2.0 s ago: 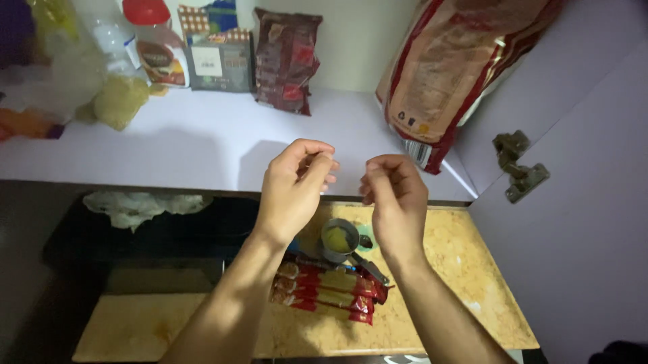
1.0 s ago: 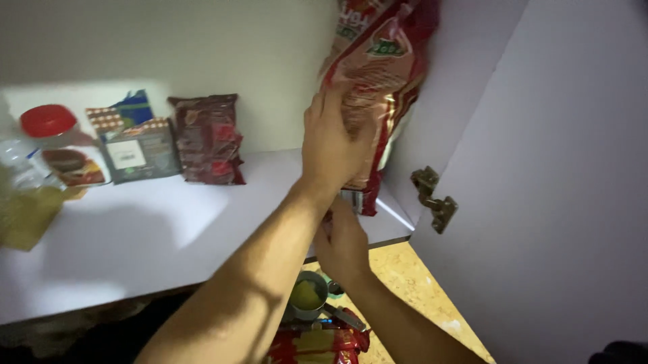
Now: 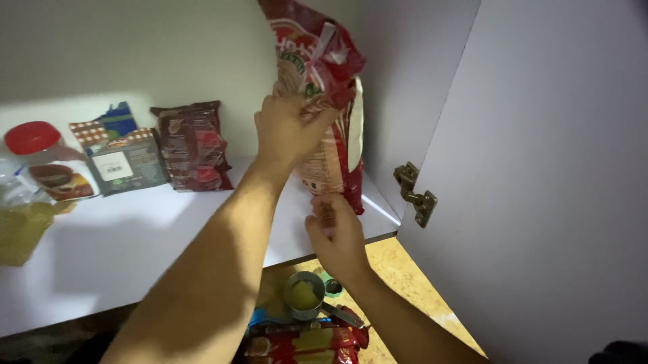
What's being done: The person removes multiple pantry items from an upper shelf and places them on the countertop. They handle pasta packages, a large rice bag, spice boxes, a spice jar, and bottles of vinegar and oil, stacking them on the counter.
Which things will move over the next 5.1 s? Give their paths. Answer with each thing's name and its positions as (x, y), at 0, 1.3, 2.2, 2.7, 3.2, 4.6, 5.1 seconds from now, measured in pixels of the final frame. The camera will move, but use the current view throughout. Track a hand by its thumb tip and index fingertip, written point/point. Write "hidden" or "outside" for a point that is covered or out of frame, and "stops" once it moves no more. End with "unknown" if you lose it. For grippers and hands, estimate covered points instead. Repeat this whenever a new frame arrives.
large red and white rice bag: (326, 106) (321, 283) outside outside outside outside outside
left hand: (340, 108)/(323, 110) (282, 330)/(254, 262) outside outside outside outside outside
right hand: (309, 220)/(315, 202) (366, 288)/(331, 294) outside outside outside outside outside

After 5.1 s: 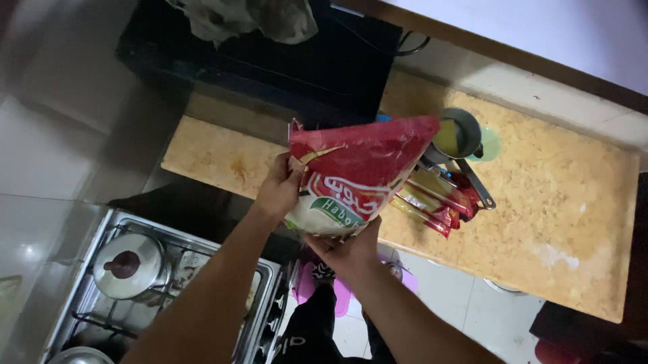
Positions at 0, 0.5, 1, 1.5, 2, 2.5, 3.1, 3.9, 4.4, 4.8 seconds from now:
large red and white rice bag: (346, 182) (352, 171) (355, 164) (357, 166) (363, 161) (362, 166) (353, 167) (347, 173) (368, 178) (368, 178)
left hand: (300, 164)/(300, 155) (303, 171)/(296, 163) (300, 171)/(299, 169) (304, 174)/(311, 169) (309, 172)/(313, 170) (312, 175)/(318, 174) (317, 196)/(320, 184) (293, 206)/(302, 201) (455, 228)/(463, 203) outside
right hand: (373, 204)/(330, 202) (386, 200)/(347, 214) (393, 190)/(356, 211) (383, 194)/(356, 201) (399, 199)/(375, 208) (405, 200)/(377, 201) (407, 207)/(381, 204) (424, 168)/(397, 166) (530, 208)/(532, 182) outside

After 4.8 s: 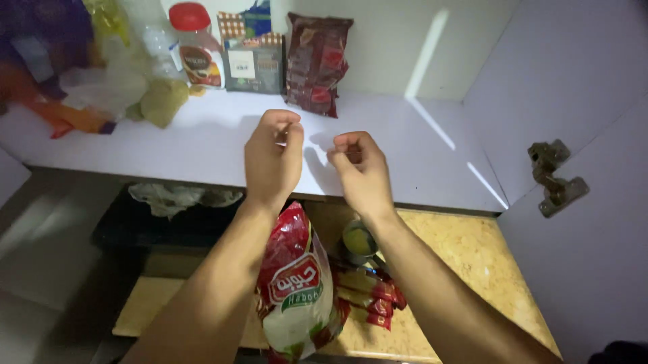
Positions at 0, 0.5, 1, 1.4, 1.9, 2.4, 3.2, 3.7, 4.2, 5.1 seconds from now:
dark red pasta packet: (316, 64) (313, 54) (315, 59) (386, 130) (424, 263) (428, 292) (445, 330) (425, 323) (411, 317) (411, 317)
left hand: (296, 124)/(298, 122) (308, 127)/(296, 120) (311, 126)/(298, 120) (324, 136)/(310, 123) (408, 276)/(412, 261) (428, 287)/(425, 289) (440, 320)/(433, 319) (421, 302)/(417, 307) (414, 309)/(405, 299) (372, 222)/(373, 216)
right hand: (332, 152)/(337, 143) (314, 70)/(350, 59) (344, 66)/(345, 74) (415, 124)/(409, 128) (445, 248)/(439, 246) (456, 283)/(450, 285) (463, 315)/(462, 317) (444, 307)/(442, 308) (430, 322)/(441, 320) (422, 186)/(407, 197)

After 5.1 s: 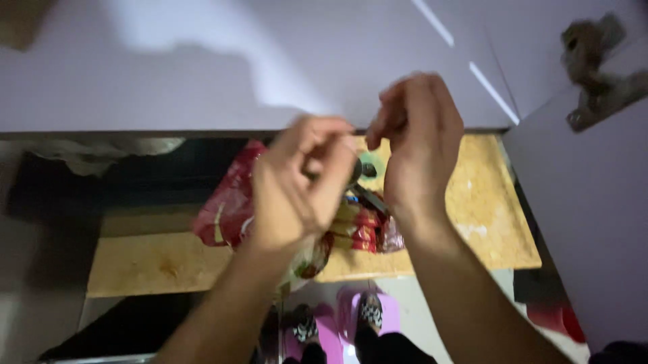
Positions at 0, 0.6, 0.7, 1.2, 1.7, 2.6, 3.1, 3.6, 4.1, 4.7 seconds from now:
dark red pasta packet: outside outside outside outside outside (401, 205) (441, 237) (458, 218) (438, 206) hidden
left hand: (343, 141)/(346, 133) outside (196, 2)/(195, 3) (199, 4)/(195, 7) (219, 13)/(216, 17) (398, 224)/(387, 206) (437, 248)/(431, 232) (458, 231)/(445, 216) (458, 225)/(452, 207) (406, 184)/(406, 168)
right hand: (417, 81)/(394, 100) outside outside outside outside (416, 200)/(409, 192) (459, 235)/(449, 235) (469, 227)/(457, 229) (465, 224)/(463, 223) (431, 176)/(418, 174)

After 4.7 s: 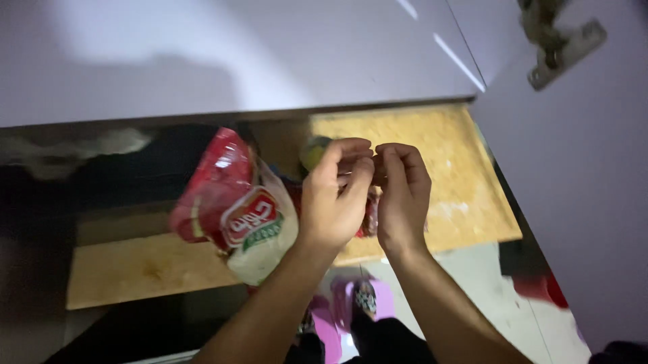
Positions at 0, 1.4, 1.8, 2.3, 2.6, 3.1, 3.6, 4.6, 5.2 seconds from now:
gray spice packet with checkered top: hidden outside outside outside (91, 8) (114, 260) (169, 283) (167, 278) (178, 267)
left hand: (367, 161)/(367, 146) outside outside outside outside (10, 333)/(22, 319) (127, 322)/(131, 315) (105, 320)/(103, 316) outside
right hand: (392, 152)/(380, 152) outside outside outside outside outside (136, 349)/(138, 336) (61, 354)/(61, 336) (28, 65)/(22, 55)

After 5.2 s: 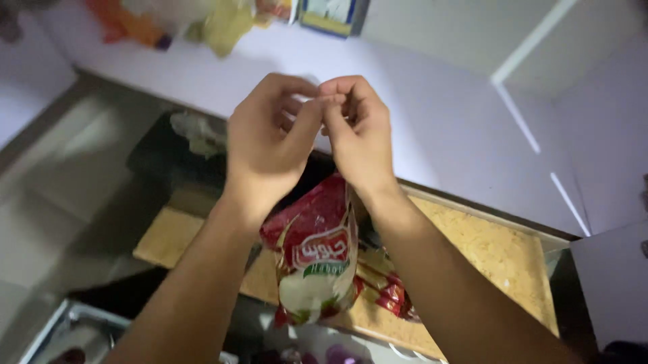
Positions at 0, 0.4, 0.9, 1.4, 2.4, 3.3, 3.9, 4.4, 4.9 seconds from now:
blue spice packet: (329, 14) (329, 14) outside outside (180, 143) (190, 247) (182, 234) stops
gray spice packet with checkered top: (360, 16) (360, 16) (360, 16) (360, 16) (360, 16) (360, 16) (360, 16) (360, 16) outside
left hand: (317, 103)/(314, 95) (355, 11)/outside (363, 8)/outside outside (164, 154)/(168, 154) (186, 260)/(187, 261) (179, 233)/(172, 227) (310, 62)/(302, 44) (325, 67)/(306, 43)
right hand: (321, 99)/(322, 92) (360, 76)/(365, 72) (359, 69)/(364, 60) (351, 74)/(356, 64) (206, 152)/(204, 143) (194, 308)/(202, 291) (190, 264)/(191, 246) (341, 72)/(343, 63) (354, 5)/outside

